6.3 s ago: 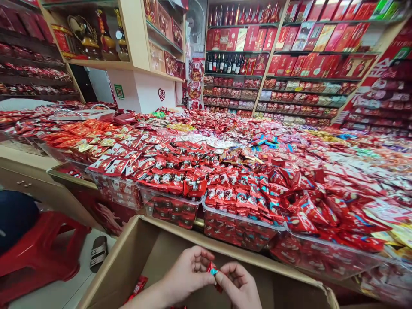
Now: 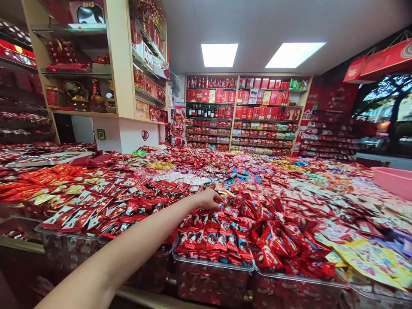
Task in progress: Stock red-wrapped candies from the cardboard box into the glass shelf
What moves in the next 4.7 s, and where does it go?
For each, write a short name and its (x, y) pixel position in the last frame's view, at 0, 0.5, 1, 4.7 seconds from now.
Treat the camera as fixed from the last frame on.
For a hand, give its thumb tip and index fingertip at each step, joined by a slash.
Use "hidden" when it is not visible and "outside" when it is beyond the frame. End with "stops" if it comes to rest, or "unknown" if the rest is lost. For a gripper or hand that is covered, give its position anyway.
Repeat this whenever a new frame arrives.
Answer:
left hand: (221, 208)/(221, 204) outside outside (187, 304)/(197, 301)

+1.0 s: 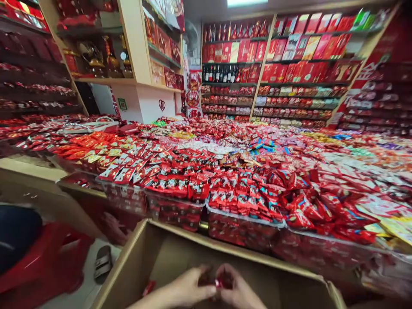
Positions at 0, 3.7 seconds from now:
left hand: (221, 295)/(221, 277) (223, 241)/(229, 240)
right hand: (213, 290)/(213, 282) (229, 277)/(225, 266)

